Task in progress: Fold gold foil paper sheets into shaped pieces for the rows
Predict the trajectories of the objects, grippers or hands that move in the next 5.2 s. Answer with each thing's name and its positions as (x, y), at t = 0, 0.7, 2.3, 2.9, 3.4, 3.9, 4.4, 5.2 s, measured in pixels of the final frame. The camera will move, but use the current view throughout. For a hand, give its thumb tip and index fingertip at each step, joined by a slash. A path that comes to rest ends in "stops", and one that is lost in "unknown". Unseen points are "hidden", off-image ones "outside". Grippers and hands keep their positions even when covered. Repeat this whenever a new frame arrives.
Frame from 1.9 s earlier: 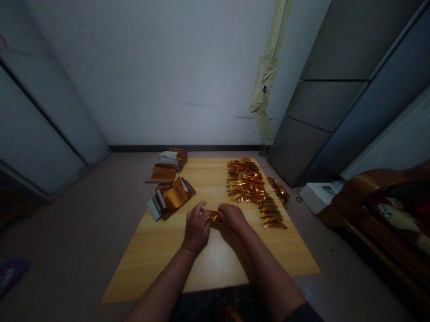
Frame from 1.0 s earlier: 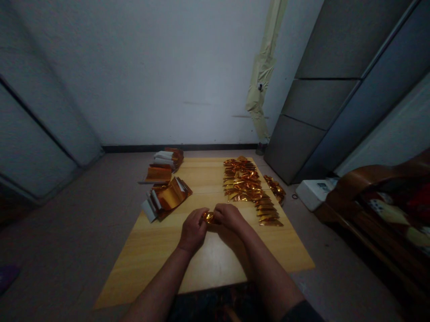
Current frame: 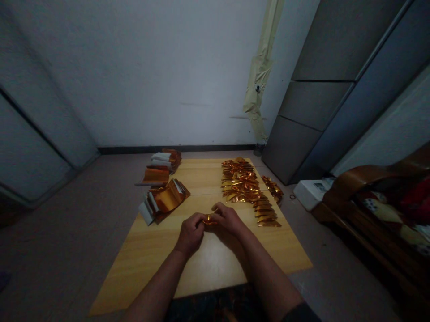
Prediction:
folded gold foil piece: (209, 219) (251, 189) hidden hidden hidden hidden hidden hidden
gold foil sheet with white back: (167, 199) (167, 199) hidden (172, 186) (202, 200) (204, 223) (206, 229) (206, 219)
left hand: (202, 223)/(208, 221) (202, 220)/(203, 208) unknown
right hand: (213, 216)/(211, 213) (253, 193)/(250, 194) (215, 219)/(213, 224) (216, 220)/(212, 222) (210, 210)/(206, 206) (210, 215)/(216, 198) (210, 220)/(212, 202) (215, 216)/(213, 212)

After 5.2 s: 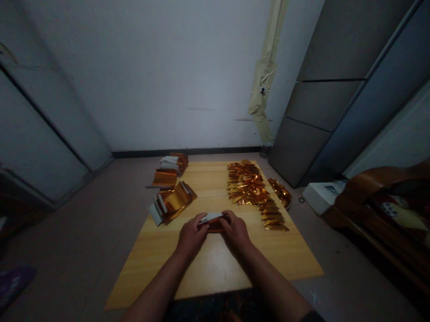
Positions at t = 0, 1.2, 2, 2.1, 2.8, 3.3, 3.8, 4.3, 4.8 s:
right hand: (222, 219)/(219, 215) (223, 214)/(222, 214) (224, 215)/(223, 215) (223, 216)/(223, 215) (224, 216)/(223, 215) (225, 217)/(223, 215) (218, 225)/(219, 222) (225, 230)/(221, 228) (231, 231)/(224, 227)

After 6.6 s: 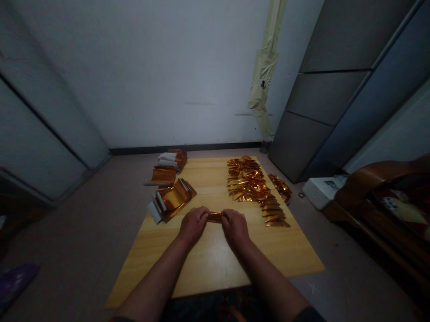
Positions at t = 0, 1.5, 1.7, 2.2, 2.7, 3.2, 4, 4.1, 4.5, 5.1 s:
left hand: (206, 213)/(209, 216) (205, 213)/(204, 209) (205, 213)/(205, 209) (210, 216)/(210, 218) (211, 227)/(215, 217) (211, 227)/(215, 217) (211, 228)/(216, 218) (212, 228)/(216, 218) (212, 220)/(214, 220) (204, 219)/(210, 217)
right hand: (224, 216)/(220, 218) (225, 217)/(224, 218) (224, 217)/(223, 218) (223, 218)/(222, 221) (223, 213)/(224, 217) (219, 214)/(223, 214) (238, 212)/(235, 214) (239, 213)/(237, 212) (224, 218)/(219, 218) (225, 217)/(219, 218)

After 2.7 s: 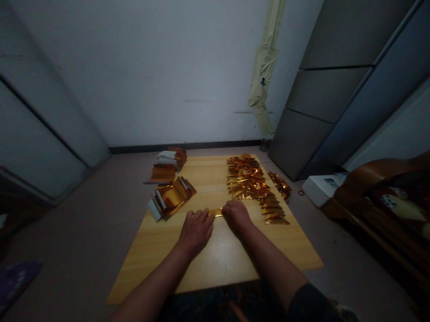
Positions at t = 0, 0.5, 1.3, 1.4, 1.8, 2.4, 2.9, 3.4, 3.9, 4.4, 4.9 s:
left hand: (210, 224)/(215, 215) (211, 225)/(215, 215) (211, 225)/(215, 216) (212, 226)/(216, 216) (211, 218)/(214, 218) (204, 216)/(209, 214) (204, 216)/(208, 208) (203, 217)/(207, 217) (203, 216)/(206, 217) (204, 217)/(207, 217) (208, 218)/(209, 221)
right hand: (223, 211)/(224, 215) (219, 212)/(222, 212) (237, 210)/(235, 212) (239, 211)/(236, 210) (224, 215)/(219, 216) (224, 215)/(219, 216) (225, 216)/(220, 212) (225, 214)/(220, 213) (224, 214)/(220, 213) (223, 214)/(221, 215) (224, 217)/(224, 220)

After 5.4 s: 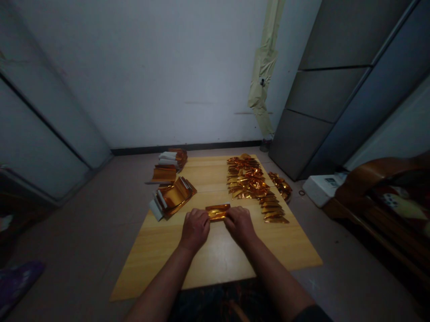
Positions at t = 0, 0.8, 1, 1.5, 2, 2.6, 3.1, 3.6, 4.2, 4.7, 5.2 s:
right hand: (226, 217)/(225, 219) (228, 210)/(227, 214) (229, 211)/(228, 214) (228, 210)/(228, 213) (227, 210)/(225, 213) (218, 214)/(225, 208) (231, 214)/(228, 212) (232, 209)/(226, 208) (218, 212)/(217, 213) (224, 212)/(222, 210) (209, 216)/(218, 207)

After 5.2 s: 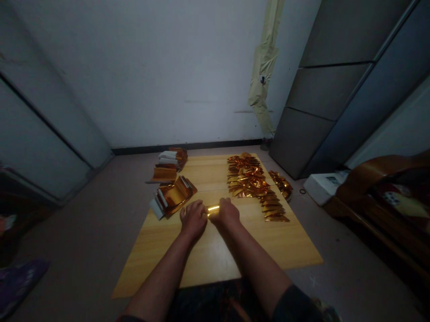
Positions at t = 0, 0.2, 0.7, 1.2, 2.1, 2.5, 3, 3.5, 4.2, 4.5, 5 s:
gold foil sheet with white back: (213, 211) (213, 212) (215, 211) (217, 213) (218, 215) (218, 217) (217, 217) (217, 217) (217, 221) (218, 221) (220, 219)
left hand: (203, 215)/(206, 213) (204, 216)/(206, 213) (207, 218)/(208, 215) (206, 218)/(208, 220) (206, 219)/(212, 217) (202, 223)/(213, 219) (212, 220)/(212, 220) (213, 222)/(216, 222) (210, 224)/(214, 219) (210, 226)/(216, 221) (214, 226)/(216, 218)
right hand: (210, 215)/(219, 206) (211, 216)/(219, 205) (225, 214)/(223, 213) (226, 219)/(227, 222) (230, 220)/(225, 218) (230, 223)/(226, 220) (224, 226)/(226, 227) (226, 212)/(223, 200) (223, 224)/(219, 219) (223, 224)/(221, 222) (225, 230)/(224, 227)

